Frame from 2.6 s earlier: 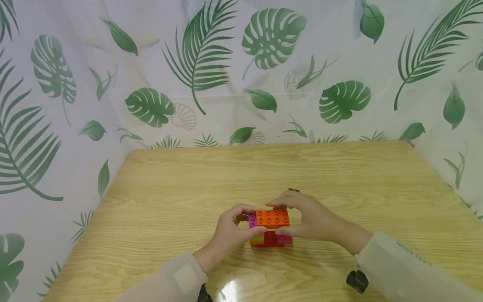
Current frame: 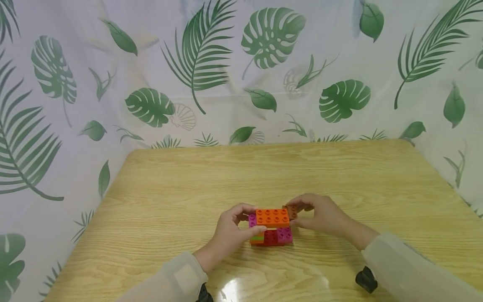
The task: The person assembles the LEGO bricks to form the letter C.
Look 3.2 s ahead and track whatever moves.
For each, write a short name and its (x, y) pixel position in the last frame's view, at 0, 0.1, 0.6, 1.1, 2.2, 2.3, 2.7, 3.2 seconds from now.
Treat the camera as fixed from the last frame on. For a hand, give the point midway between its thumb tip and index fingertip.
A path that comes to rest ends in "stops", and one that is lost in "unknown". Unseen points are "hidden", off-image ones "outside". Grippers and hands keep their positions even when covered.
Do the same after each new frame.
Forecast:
left hand: (268, 213) (269, 213) (269, 214) (270, 214) (267, 215) (265, 216) (260, 222) (258, 215)

